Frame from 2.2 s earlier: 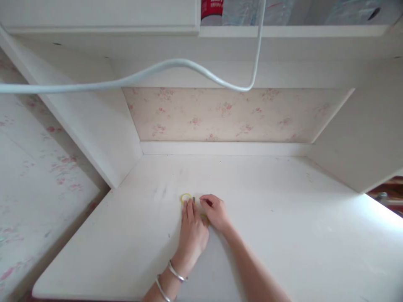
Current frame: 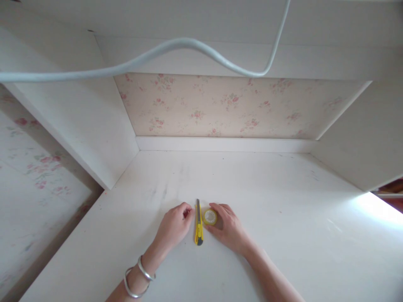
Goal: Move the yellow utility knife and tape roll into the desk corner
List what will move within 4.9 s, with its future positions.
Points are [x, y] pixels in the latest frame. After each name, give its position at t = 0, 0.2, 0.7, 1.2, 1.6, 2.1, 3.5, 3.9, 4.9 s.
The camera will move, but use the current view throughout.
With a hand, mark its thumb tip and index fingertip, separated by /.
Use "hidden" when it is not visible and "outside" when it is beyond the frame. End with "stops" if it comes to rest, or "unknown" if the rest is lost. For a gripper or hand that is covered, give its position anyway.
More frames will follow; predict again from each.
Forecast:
yellow utility knife: [198, 223] [199, 223] [198, 221] [237, 224] [267, 213] [267, 217] stops
yellow tape roll: [210, 216] [213, 214] [278, 209] stops
yellow tape roll: [209, 220] [212, 218] [275, 212] stops
left hand: [193, 209]/[193, 215] [202, 216]/[193, 229] [203, 220]/[194, 229] [241, 223]/[231, 228] [275, 222]/[266, 222] [230, 216]/[220, 230] [208, 212]/[201, 229] [205, 214]/[201, 218] [206, 210]/[203, 215]
right hand: [209, 226]/[209, 206] [212, 223]/[213, 204] [274, 212]/[281, 202] [274, 215]/[285, 202] [308, 214]/[309, 211] [293, 219]/[293, 217] [198, 205]/[201, 228] [198, 205]/[198, 224] [198, 206]/[205, 224]

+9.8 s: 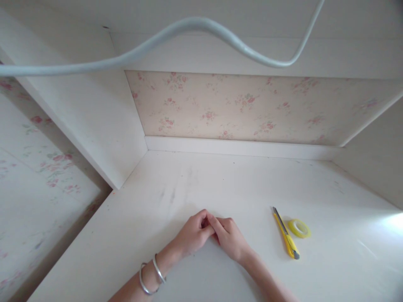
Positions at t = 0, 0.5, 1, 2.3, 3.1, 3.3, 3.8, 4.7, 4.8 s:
yellow utility knife: [286, 233] [286, 233] [286, 233] [183, 191] [155, 178] [155, 178] [157, 176] [159, 160] [158, 160]
yellow tape roll: [300, 227] [300, 227] [295, 229] [183, 203] [151, 165] [159, 166] [158, 167] [159, 155] [159, 155]
yellow tape roll: [297, 230] [297, 230] [290, 230] [183, 206] [161, 180] [161, 180] [155, 187] [159, 168] [159, 168]
left hand: [217, 225]/[214, 227] [217, 225]/[216, 228] [221, 237]/[222, 230] [185, 208]/[188, 194] [156, 168]/[153, 162] [158, 168]/[158, 164] [157, 184]/[160, 168] [159, 165]/[161, 155] [163, 167]/[166, 158]
right hand: [209, 215]/[214, 238] [241, 213]/[234, 215] [290, 234]/[288, 218] [208, 218]/[204, 202] [210, 209]/[206, 200] [210, 209]/[206, 201] [210, 210]/[205, 203] stops

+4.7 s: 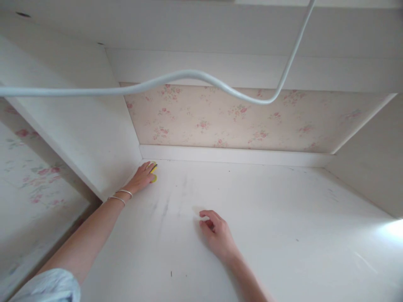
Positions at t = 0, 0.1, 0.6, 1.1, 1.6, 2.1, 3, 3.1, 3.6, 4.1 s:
left hand: [153, 175]/[156, 164] [157, 178]/[160, 167] [218, 237]/[226, 234] [216, 238]/[224, 234] [216, 237]/[224, 235] stops
right hand: [204, 222]/[199, 217] [204, 223]/[199, 219] [196, 245]/[188, 223] [196, 246]/[189, 224] [196, 244]/[189, 223] [196, 245]/[190, 223] [196, 245]/[189, 225] [195, 245]/[189, 225] [195, 244]/[189, 229] [195, 245]/[189, 230]

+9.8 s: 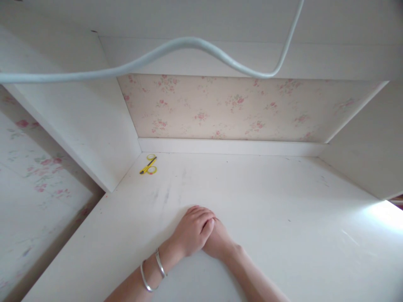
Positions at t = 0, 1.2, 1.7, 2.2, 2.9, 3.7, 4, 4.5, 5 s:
yellow utility knife: [148, 166] [148, 166] [152, 162] [167, 178] [195, 207] [208, 233] stops
yellow tape roll: [151, 158] [151, 158] [153, 157] [163, 171] [186, 201] [202, 213] [204, 211] [221, 227] [221, 225]
yellow tape roll: [152, 169] [152, 169] [153, 170] hidden hidden [221, 228] stops
left hand: [213, 219]/[220, 220] [212, 218]/[219, 218] [153, 166]/[156, 161] unknown
right hand: [196, 229]/[188, 219] [196, 228]/[190, 219] [193, 220]/[185, 219] [194, 217]/[185, 218] [212, 227]/[202, 217] [229, 237]/[217, 213] [228, 230]/[219, 211] [221, 237]/[220, 208] [220, 231]/[219, 210]

